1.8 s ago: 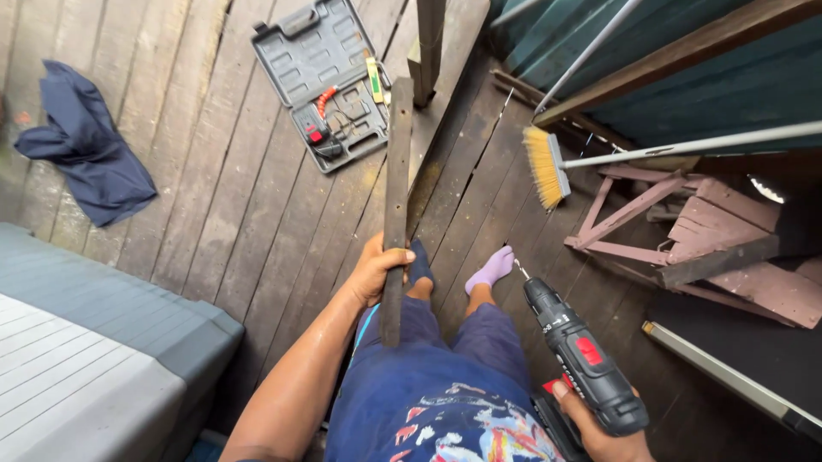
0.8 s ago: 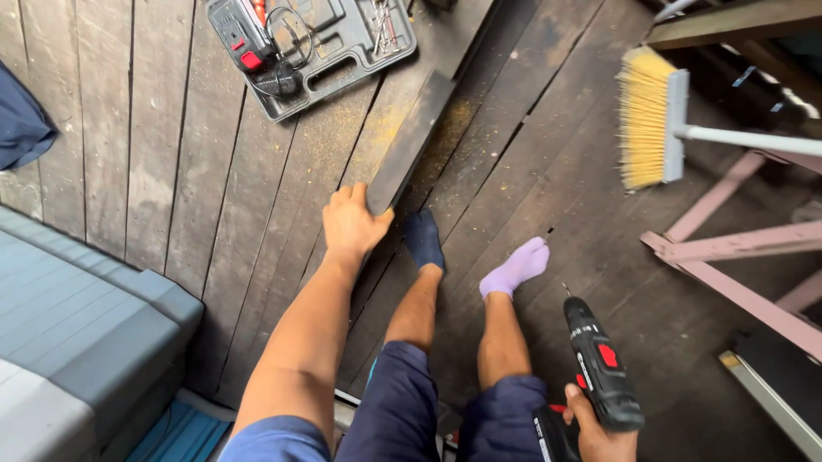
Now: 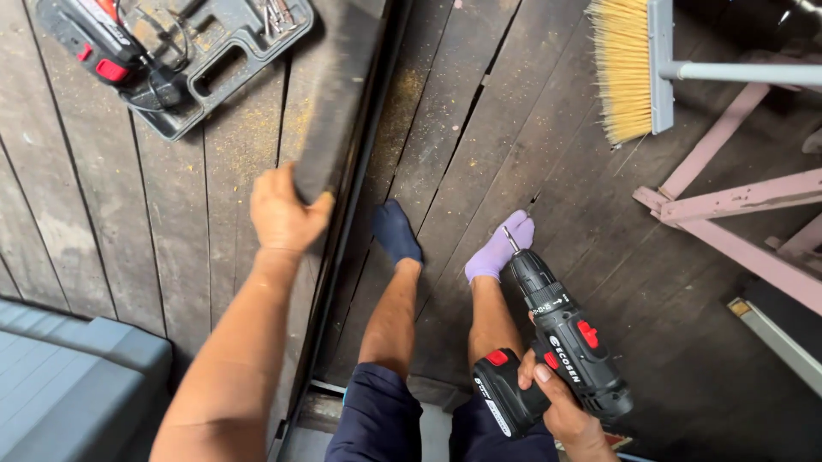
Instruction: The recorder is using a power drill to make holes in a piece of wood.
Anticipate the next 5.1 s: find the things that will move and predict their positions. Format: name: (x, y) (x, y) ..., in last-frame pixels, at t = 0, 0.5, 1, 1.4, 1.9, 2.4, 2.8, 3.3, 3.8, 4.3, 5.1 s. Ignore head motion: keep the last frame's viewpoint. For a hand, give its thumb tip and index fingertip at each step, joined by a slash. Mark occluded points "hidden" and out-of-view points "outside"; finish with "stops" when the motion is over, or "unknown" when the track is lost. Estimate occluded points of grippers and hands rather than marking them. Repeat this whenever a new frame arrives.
black and red cordless drill: (565, 344) (580, 359) outside outside outside (638, 410) (540, 383) (506, 360) (433, 323) (407, 380) (375, 222)
dark wooden slat: (334, 103) (313, 104) (301, 161) stops
dark wooden slat with two holes at one end: hidden hidden outside outside outside (350, 257) (278, 208) (337, 164) (334, 175) stops
short metal drill bit: (511, 239) (529, 253) (646, 350) (728, 426) (690, 400) (598, 318) (477, 284) (417, 262) (332, 260) (339, 281) (283, 143)
left hand: (327, 193)/(296, 164) (313, 187)/(268, 157) (525, 242)/(511, 191) outside outside (337, 393)/(316, 349) (289, 312)/(250, 303) (287, 254)/(259, 227) (290, 303)/(316, 242) (306, 344)/(339, 334) (281, 263)/(289, 212)
right hand: (539, 365)/(537, 332) (550, 385)/(551, 339) outside/(607, 446) outside outside (607, 439)/(620, 419) (519, 419)/(528, 404) (480, 398)/(481, 352) (429, 379)/(419, 331) (430, 396)/(427, 377) (366, 255)/(362, 221)

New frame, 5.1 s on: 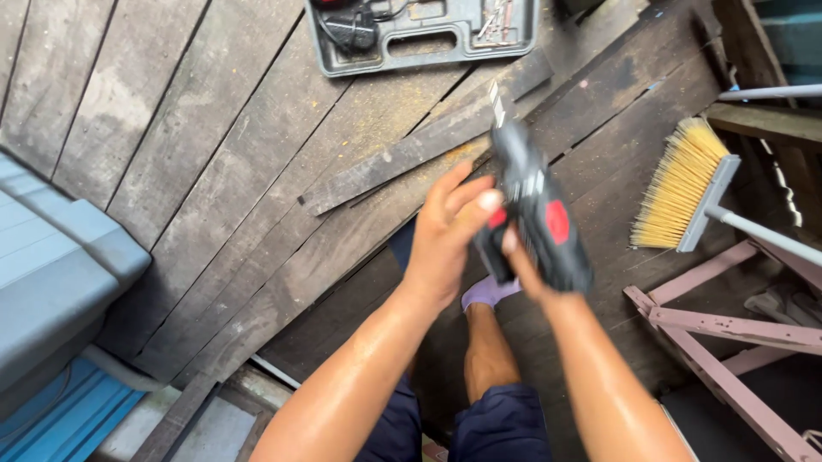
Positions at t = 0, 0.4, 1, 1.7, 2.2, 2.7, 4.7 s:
black and red cordless drill: (537, 212) (540, 136) (570, 305) (645, 387) outside hidden hidden
left hand: (492, 206)/(472, 164) (441, 179)/(432, 168) (519, 7)/outside (606, 210)/(606, 205) unknown
right hand: (506, 235)/(520, 205) (510, 169)/(512, 143) (545, 316)/(545, 303) (602, 415)/(602, 373) outside unknown

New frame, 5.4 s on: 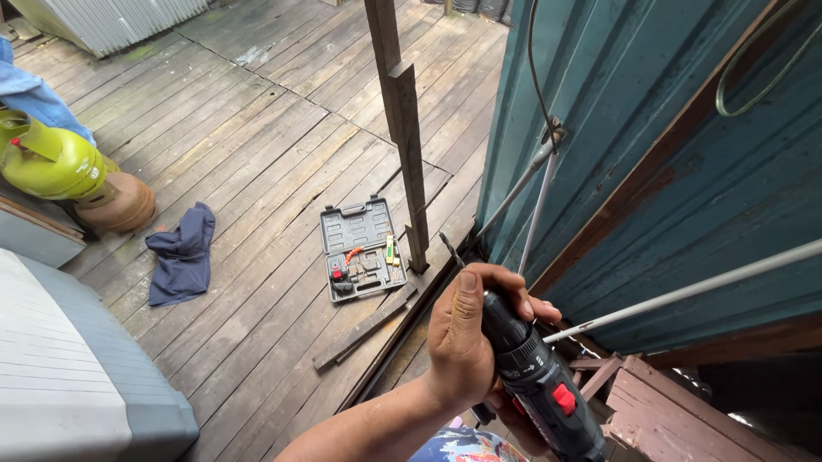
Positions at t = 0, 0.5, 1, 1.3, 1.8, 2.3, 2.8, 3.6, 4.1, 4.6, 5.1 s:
black and red cordless drill: (539, 382) (518, 398) (452, 405) (458, 423) (480, 432) (467, 406) (457, 366) (447, 390) (469, 397) (496, 413) (505, 423)
dark wooden slat with two holes at one end: (361, 334) (361, 334) (361, 334) (361, 334) (368, 332) (395, 324) (379, 327) (370, 333) (363, 333) (354, 329) (340, 333)
long metal twist drill bit: (452, 250) (445, 276) (420, 331) (427, 362) (459, 377) (439, 354) (433, 299) (403, 309) (421, 310) (439, 318) (444, 323)
left hand: (467, 277)/(516, 276) (506, 310)/(510, 290) (435, 331)/(439, 341) (404, 359)/(401, 352) (363, 344)/(358, 329) (379, 353)/(375, 334) (382, 338)/(390, 333) (356, 323)/(376, 324) (344, 310)/(374, 324) (330, 303)/(364, 326) (315, 309)/(357, 338)

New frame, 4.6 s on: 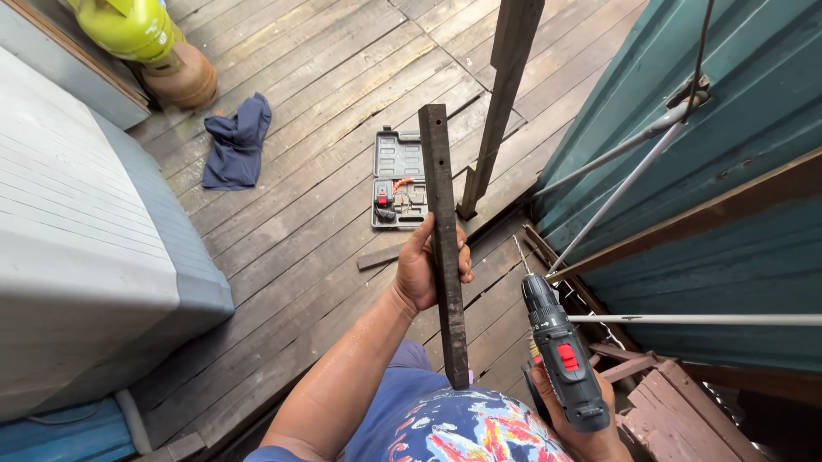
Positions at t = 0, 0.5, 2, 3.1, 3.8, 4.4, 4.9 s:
black and red cordless drill: (561, 355) (567, 366) (567, 350) (474, 301) (483, 357) (481, 358) (477, 338)
dark wooden slat with two holes at one end: (444, 244) (437, 245) (435, 256) (392, 237) (414, 262) (432, 255) (436, 256)
long metal twist drill bit: (521, 254) (526, 261) (518, 247) (452, 245) (469, 310) (468, 316) (462, 298)
left hand: (426, 213)/(456, 243) (418, 214)/(454, 254) (398, 226)/(439, 231) (383, 231)/(407, 246) (406, 286)/(410, 272) (424, 274)/(431, 262) (428, 277)/(424, 267)
right hand: (536, 375)/(544, 363) (541, 386)/(549, 371) (531, 379)/(541, 360) (449, 321)/(459, 317) (460, 367)/(468, 368) (460, 367)/(464, 369) (458, 348)/(463, 348)

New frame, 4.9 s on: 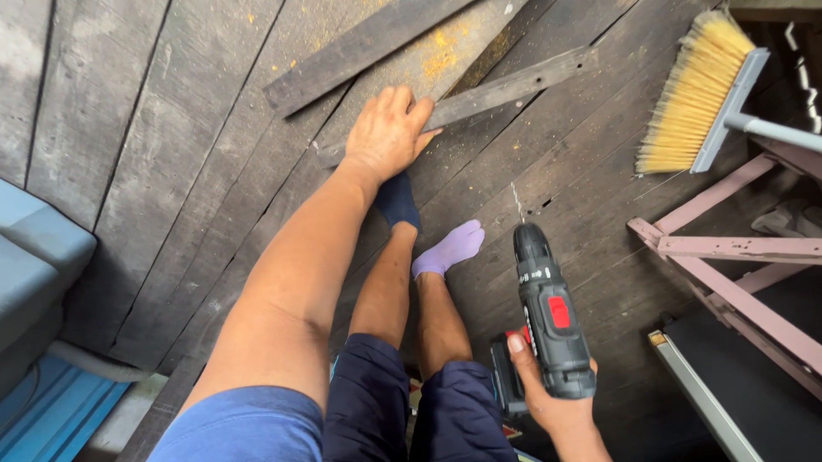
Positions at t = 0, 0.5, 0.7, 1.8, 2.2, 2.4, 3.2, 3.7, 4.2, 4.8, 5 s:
black and red cordless drill: (551, 314) (527, 251) (513, 234) (502, 205) (500, 203) (500, 202) (498, 200) (501, 197) (495, 197) (515, 178) (520, 168)
long metal twist drill bit: (518, 203) (480, 150) (462, 146) (446, 127) (443, 128) (444, 126) (444, 126) (445, 123) (443, 121) stops
right hand: (513, 342)/(522, 333) (497, 286)/(503, 277) (488, 268)/(494, 265) (479, 242)/(488, 245) (476, 241)/(482, 243) (476, 239)/(483, 243) (474, 238)/(482, 242) (476, 236)/(485, 240) (473, 235)/(485, 235) (481, 212)/(488, 206) (492, 200)/(492, 192)

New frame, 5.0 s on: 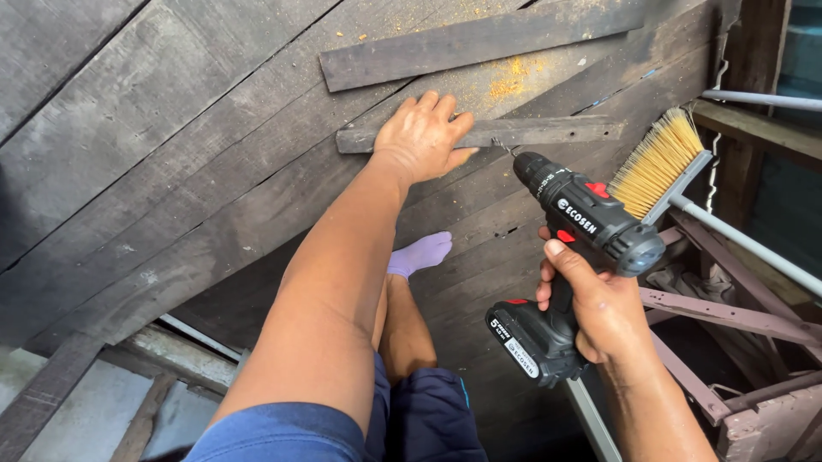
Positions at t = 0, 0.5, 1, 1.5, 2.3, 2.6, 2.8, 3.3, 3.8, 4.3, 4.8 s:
black and red cordless drill: (581, 221) (582, 217) (581, 218) (579, 216) (554, 214) (560, 213) (561, 211) (565, 212) (562, 210) (563, 208) (555, 208)
left hand: (466, 154)/(460, 126) (484, 149)/(461, 124) (486, 148)/(460, 124) (486, 146)/(459, 124) (462, 149)/(467, 122) (484, 149)/(463, 123) (486, 146)/(461, 121) (487, 149)/(462, 118) (484, 149)/(462, 119) (471, 149)/(466, 119) (467, 148)/(465, 119)
right hand: (548, 247)/(541, 235) (549, 245)/(542, 231) (546, 246)/(541, 231) (543, 243)/(540, 230) (525, 248)/(534, 246) (528, 253)/(537, 252) (530, 251)/(538, 249) (533, 252)/(543, 250) (527, 248)/(536, 247) (528, 243)/(535, 240) (523, 245)/(532, 241)

